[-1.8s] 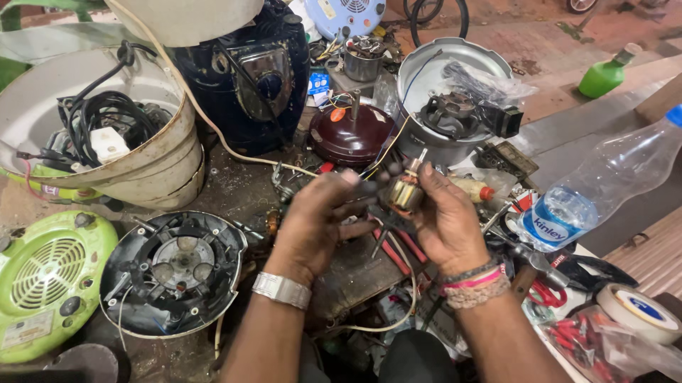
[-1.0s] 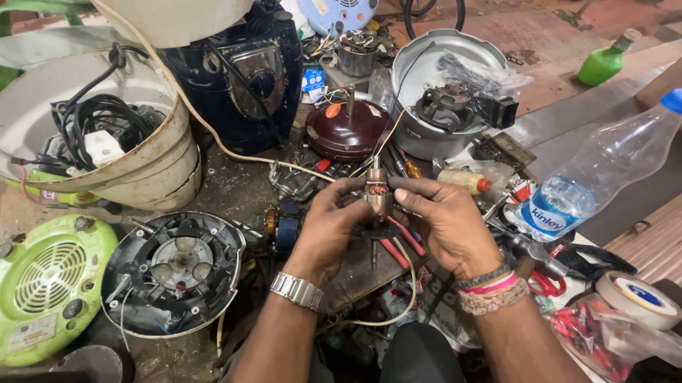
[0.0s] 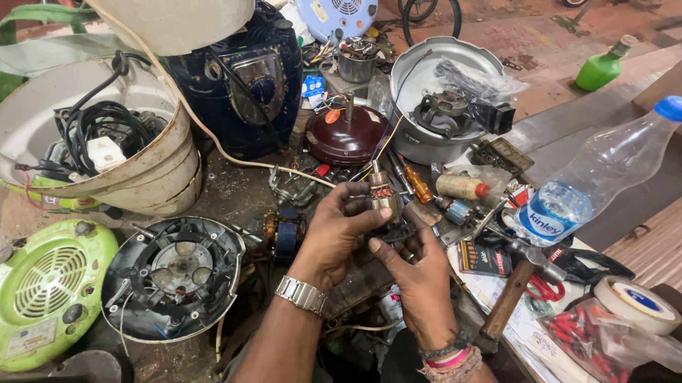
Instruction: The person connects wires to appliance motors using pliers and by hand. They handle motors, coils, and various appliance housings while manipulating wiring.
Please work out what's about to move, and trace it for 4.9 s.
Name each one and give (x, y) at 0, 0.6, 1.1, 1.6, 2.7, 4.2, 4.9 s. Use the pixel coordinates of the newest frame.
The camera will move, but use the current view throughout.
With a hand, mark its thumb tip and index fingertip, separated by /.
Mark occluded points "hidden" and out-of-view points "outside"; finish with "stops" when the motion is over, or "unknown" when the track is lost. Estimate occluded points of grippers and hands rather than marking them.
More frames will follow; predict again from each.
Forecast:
motor armature with black fan: (385, 202) (393, 212) (388, 211) (386, 208) (383, 204) (414, 205) (414, 204)
left hand: (385, 214)/(375, 189) (392, 220)/(386, 193) (404, 216)/(374, 196) (411, 216)/(364, 202) (386, 200)/(368, 191) (306, 172)/(291, 165) (302, 171)/(290, 164)
right hand: (375, 245)/(396, 207) (425, 232)/(390, 227) (425, 224)/(379, 235) (419, 223)/(371, 237) (416, 226)/(389, 217) (419, 227)/(441, 194) (317, 239)/(345, 165)

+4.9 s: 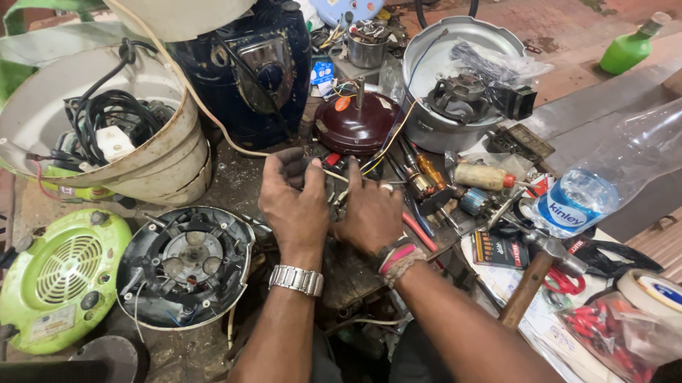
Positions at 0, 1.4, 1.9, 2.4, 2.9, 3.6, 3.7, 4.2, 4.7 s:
motor armature with black fan: (429, 195) (429, 195) (429, 195) (429, 195) (429, 195) (429, 195) (429, 195) (430, 190) (455, 157)
motor stator coil with lead wires: (342, 209) (362, 225) (367, 226) (368, 225) stops
left hand: (314, 159)/(302, 153) (346, 216)/(341, 184) (347, 219)/(338, 182) (354, 217)/(335, 177) (354, 215)/(343, 184) (351, 187)/(342, 177) (355, 184)/(343, 178) (357, 184)/(344, 180) (360, 187)/(347, 180)
right hand: (329, 229)/(358, 154) (389, 211)/(403, 196) (394, 190)/(404, 174) (423, 210)/(423, 201) (431, 244)/(435, 235) (469, 216)/(472, 206) (479, 207)/(484, 198) (416, 219)/(440, 177) (444, 181)/(469, 159)

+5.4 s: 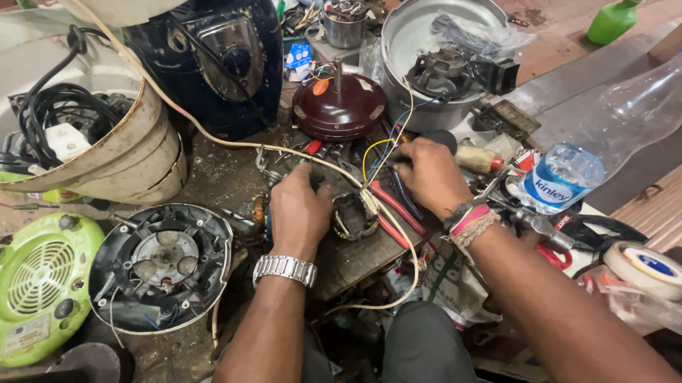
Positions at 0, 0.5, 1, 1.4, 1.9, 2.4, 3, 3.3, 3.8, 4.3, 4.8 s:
maroon round fan motor housing: (339, 105) (339, 105) (338, 108) (338, 106) (334, 107) (330, 109) (332, 111) (322, 120) stops
left hand: (326, 187)/(316, 173) (345, 207)/(331, 181) (338, 221)/(340, 195) (341, 214)/(342, 198) (342, 209)/(343, 196) (338, 211)/(339, 200) (339, 214)/(338, 200) (339, 213)/(338, 202) (337, 219)/(336, 191) (335, 220)/(325, 198) (351, 217)/(330, 189)
right hand: (398, 167)/(396, 156) (366, 179)/(359, 144) (356, 115)/(368, 106) (364, 112)/(362, 121) (365, 112)/(364, 115) (354, 123)/(349, 127) (346, 121)/(347, 126) (332, 133)/(328, 135) (376, 192)/(383, 162) (446, 174)/(451, 147) (450, 87)/(431, 40)

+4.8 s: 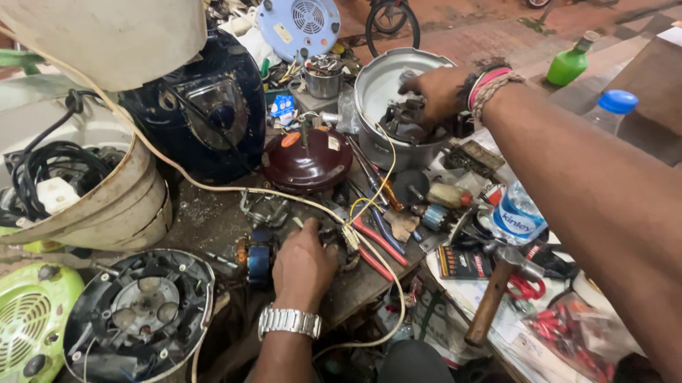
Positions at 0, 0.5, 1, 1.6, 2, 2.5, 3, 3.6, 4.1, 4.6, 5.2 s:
motor stator coil with lead wires: (341, 245) (345, 241) (343, 236) (342, 233) (324, 215) (326, 215) (344, 227) stops
round metal motor end bracket: (410, 120) (413, 103) (388, 185) (389, 205) (418, 210) (399, 215) (369, 224) stops
left hand: (335, 251)/(314, 225) (353, 276)/(331, 209) (355, 274)/(333, 212) (351, 264)/(337, 224) (318, 190)/(327, 198) (313, 195)/(330, 195) (346, 207)/(351, 206) (338, 201)/(350, 216) stops
right hand: (423, 129)/(404, 87) (425, 115)/(410, 68) (387, 214)/(397, 157) (388, 234)/(399, 181) (449, 214)/(427, 203) (420, 227)/(408, 204) (390, 226)/(381, 212) (383, 235)/(377, 215) (386, 234)/(377, 219) stops

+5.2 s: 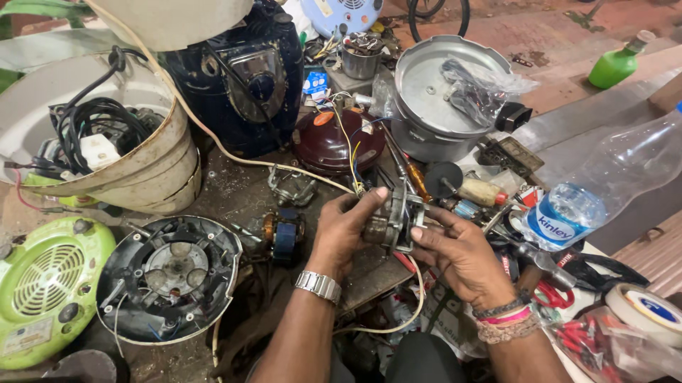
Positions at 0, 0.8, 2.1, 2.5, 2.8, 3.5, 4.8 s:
motor stator coil with lead wires: (378, 218) (379, 219) (374, 203) (372, 207) (373, 208) (378, 204) (382, 219)
round metal motor end bracket: (403, 217) (405, 218) (377, 213) (373, 215) (372, 214) (372, 204) (384, 231)
left hand: (381, 190)/(381, 201) (387, 195)/(379, 194) (345, 188)/(359, 184) (349, 192)/(356, 188) (346, 191)/(354, 189) (370, 209)/(357, 182) (374, 208)/(368, 200)
right hand: (420, 230)/(413, 211) (418, 235)/(414, 212) (402, 228)/(403, 187) (403, 222)/(431, 182) (376, 235)/(381, 217) (399, 210)/(426, 175) (409, 194)/(402, 181)

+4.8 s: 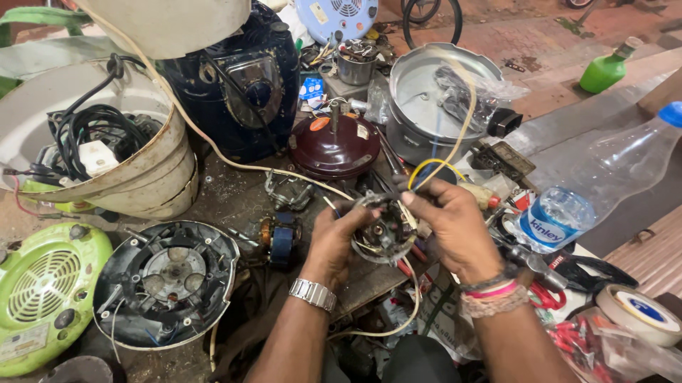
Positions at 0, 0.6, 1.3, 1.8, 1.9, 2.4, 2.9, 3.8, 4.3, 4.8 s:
motor stator coil with lead wires: (379, 222) (370, 220) (381, 231) (376, 229) (377, 229) (367, 223) (367, 224) (364, 227) (362, 227) (356, 222)
round metal motor end bracket: (382, 234) (371, 231) (382, 244) (377, 241) (378, 241) (366, 234) stops
left hand: (371, 211)/(366, 204) (353, 201)/(350, 205) (370, 213)/(375, 216) (362, 212)/(367, 209) (365, 213)/(370, 210) (351, 204)/(350, 202) (353, 206)/(349, 205) (354, 212)/(346, 204) (355, 212)/(346, 206) (357, 213)/(317, 194)
right hand: (406, 198)/(399, 185) (473, 194)/(461, 183) (505, 150)/(562, 93) (419, 203)/(423, 180) (418, 204)/(418, 186) (616, 139)/(621, 127) (550, 195)/(575, 162) (445, 219)/(444, 204) (436, 226)/(437, 209) (419, 246)/(412, 228)

